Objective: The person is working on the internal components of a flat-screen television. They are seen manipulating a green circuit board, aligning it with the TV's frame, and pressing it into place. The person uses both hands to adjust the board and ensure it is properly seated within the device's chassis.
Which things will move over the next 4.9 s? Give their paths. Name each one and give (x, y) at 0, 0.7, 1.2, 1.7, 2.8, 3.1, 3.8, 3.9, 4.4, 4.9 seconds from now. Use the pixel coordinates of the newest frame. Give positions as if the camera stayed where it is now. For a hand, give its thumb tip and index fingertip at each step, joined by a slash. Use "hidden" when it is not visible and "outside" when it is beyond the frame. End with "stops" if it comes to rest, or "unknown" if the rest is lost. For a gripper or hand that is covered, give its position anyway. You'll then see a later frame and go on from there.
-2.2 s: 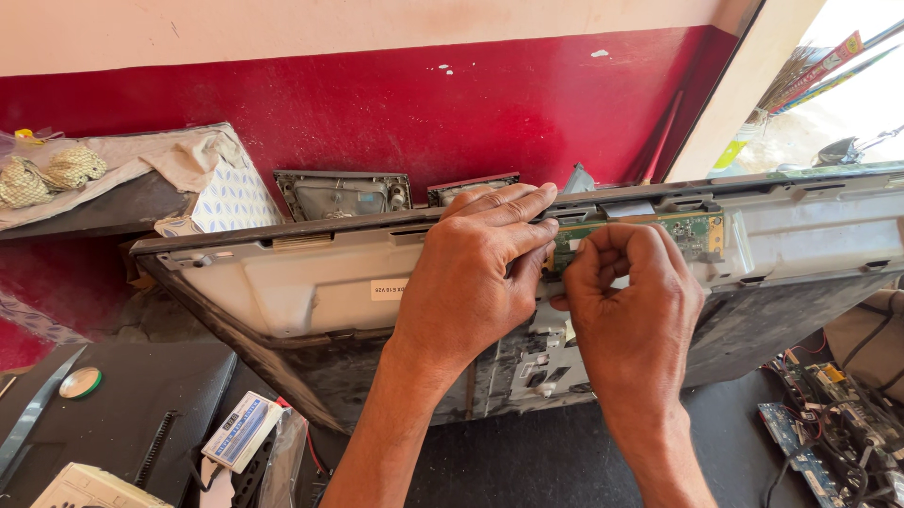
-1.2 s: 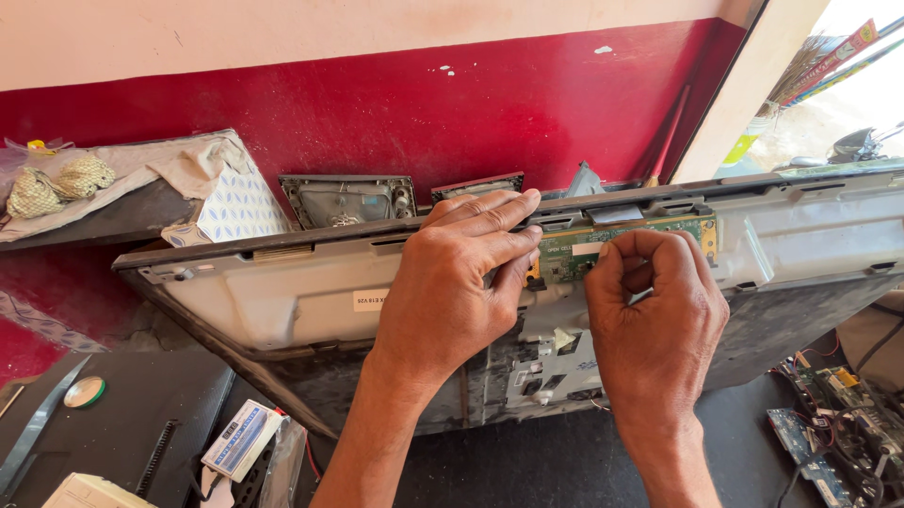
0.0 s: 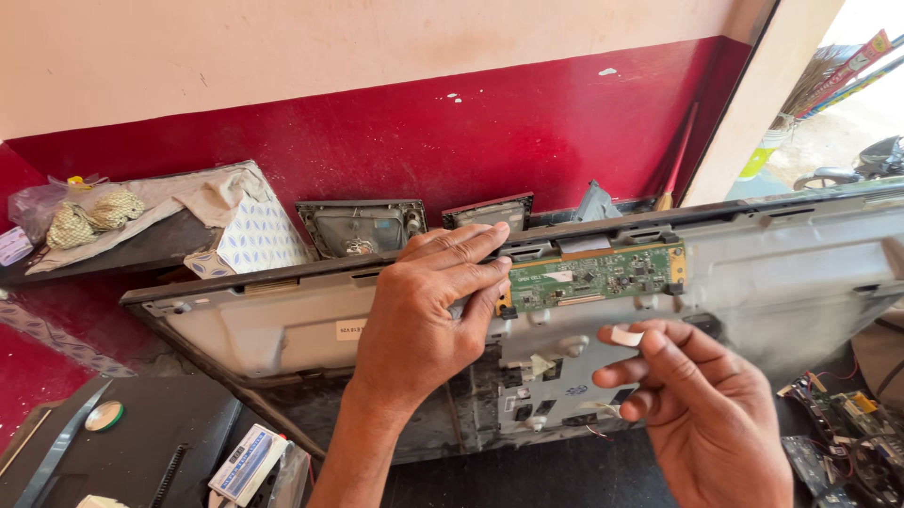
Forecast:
flat-screen TV panel: (525, 346) (501, 325) (512, 339) (515, 336) (514, 341) (515, 341) (513, 341) (514, 340) (510, 329) (515, 332)
clear plastic film with white tape: (692, 327) (605, 293) (743, 299) (752, 295) (750, 297) (750, 297) (750, 298) (750, 298) (725, 327) (611, 297)
left hand: (503, 280)/(510, 263) (553, 328)/(506, 266) (495, 283)/(512, 260) (499, 283)/(514, 257) (498, 286)/(514, 261) (497, 285)/(512, 261) (498, 285)/(514, 261) (498, 285)/(513, 261) (496, 285)/(514, 264) (488, 287)/(513, 262)
right hand: (668, 344)/(637, 332) (584, 371)/(563, 346) (723, 322)/(781, 246) (731, 326)/(789, 261) (735, 325)/(787, 271) (735, 324)/(786, 268) (731, 327)/(780, 270) (731, 330)/(772, 273) (716, 361)/(719, 341) (663, 350)/(649, 322)

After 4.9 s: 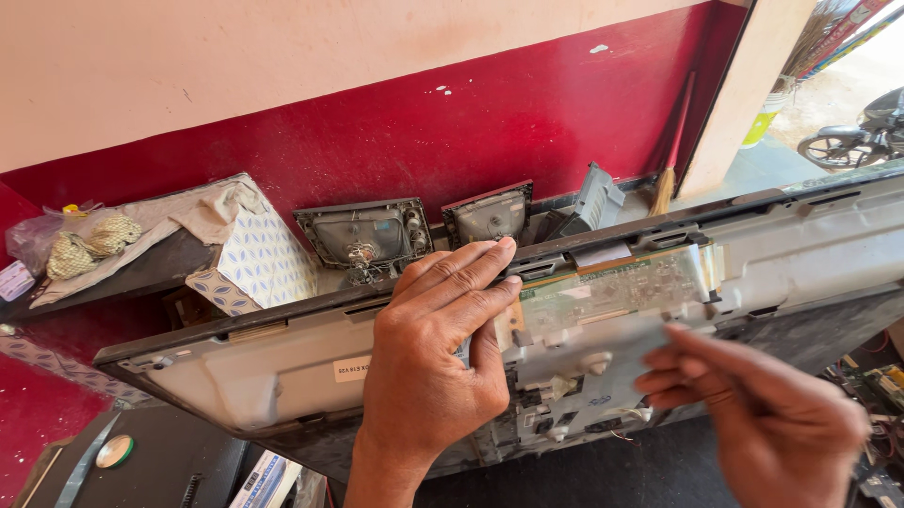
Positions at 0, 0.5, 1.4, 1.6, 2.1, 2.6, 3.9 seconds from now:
flat-screen TV panel: (525, 360) (522, 355) (534, 368) (537, 371) (569, 376) (532, 365) (526, 354)
clear plastic film with white tape: (629, 303) (691, 334) outside (725, 263) outside (810, 233) (766, 328)
green circuit board: (614, 292) (589, 296) stops
left hand: (491, 310)/(517, 280) (563, 347)/(517, 285) (501, 321)/(495, 294) (551, 334)/(491, 289) (514, 294)/(510, 276) (464, 289)/(419, 255) (517, 333)/(464, 246)
right hand: (692, 361)/(674, 331) (599, 362)/(661, 298) (823, 309)/outside (618, 368)/(670, 239) (780, 198)/(792, 145) (750, 187)/(738, 191) (661, 290)/(659, 220)

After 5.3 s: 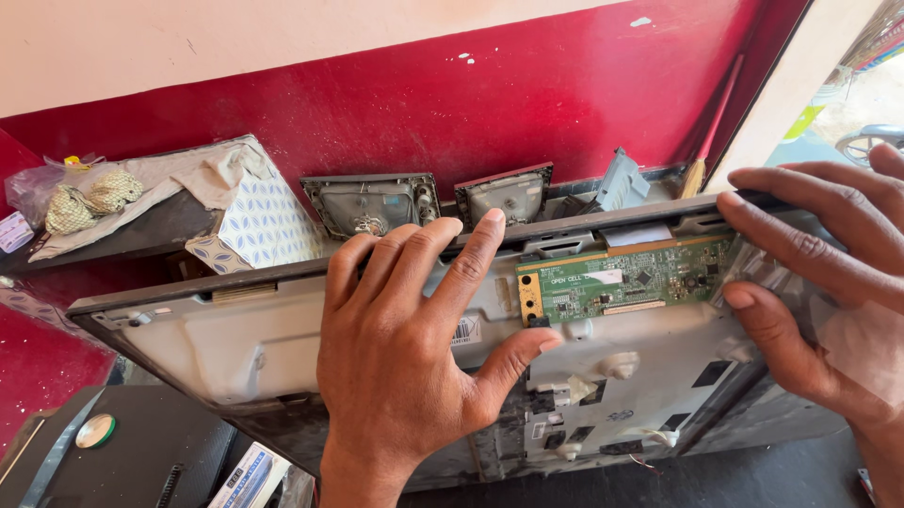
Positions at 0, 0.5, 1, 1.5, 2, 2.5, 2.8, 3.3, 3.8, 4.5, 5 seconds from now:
left hand: (559, 336)/(490, 220) (559, 335)/(490, 219) (559, 340)/(489, 220) (559, 340)/(490, 221) (559, 340)/(490, 221) (561, 341)/(491, 222) (571, 342)/(482, 227) (555, 304)/(491, 224) (545, 300)/(490, 238) (533, 300)/(489, 233) (533, 299)/(489, 234)
right hand: (716, 293)/(724, 201) (719, 289)/(727, 209) (722, 291)/(730, 212) stops

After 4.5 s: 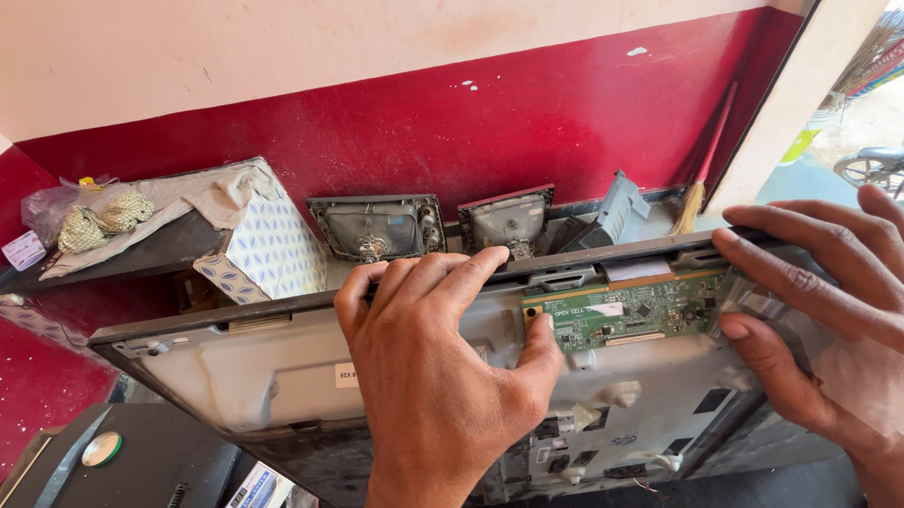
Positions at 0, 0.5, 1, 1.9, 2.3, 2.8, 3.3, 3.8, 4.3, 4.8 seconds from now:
clear plastic film with white tape: (859, 375) (862, 374) (866, 381) (877, 392) (890, 397) (898, 398) (901, 397) (880, 388) (867, 388) (866, 381)
left hand: (537, 322)/(495, 258) (537, 322)/(495, 259) (535, 322)/(496, 255) (522, 330)/(488, 258) (517, 331)/(484, 256) (515, 332)/(483, 257) (517, 330)/(484, 259) (523, 327)/(491, 260) stops

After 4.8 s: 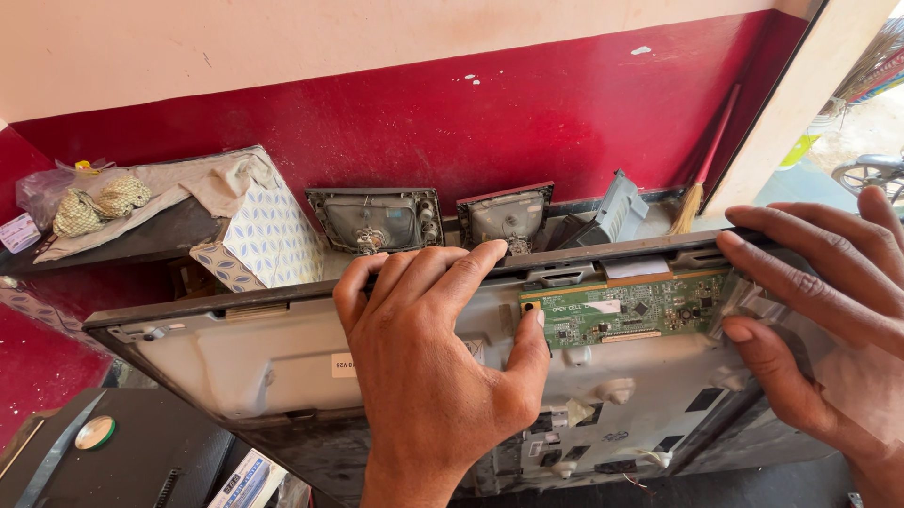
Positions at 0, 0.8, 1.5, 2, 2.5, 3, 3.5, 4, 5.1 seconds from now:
left hand: (530, 320)/(494, 247) (577, 325)/(496, 257) (557, 328)/(497, 259) (557, 327)/(498, 259) (542, 324)/(497, 251) (544, 324)/(501, 251) (543, 327)/(501, 251) (540, 324)/(504, 250) (552, 332)/(501, 255)

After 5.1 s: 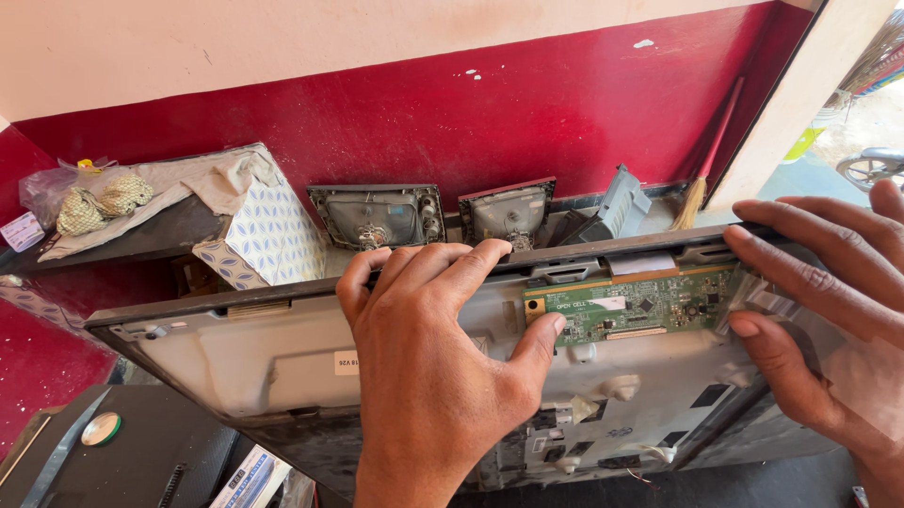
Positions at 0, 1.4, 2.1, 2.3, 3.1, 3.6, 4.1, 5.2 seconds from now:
left hand: (552, 328)/(499, 251) (532, 323)/(495, 249) stops

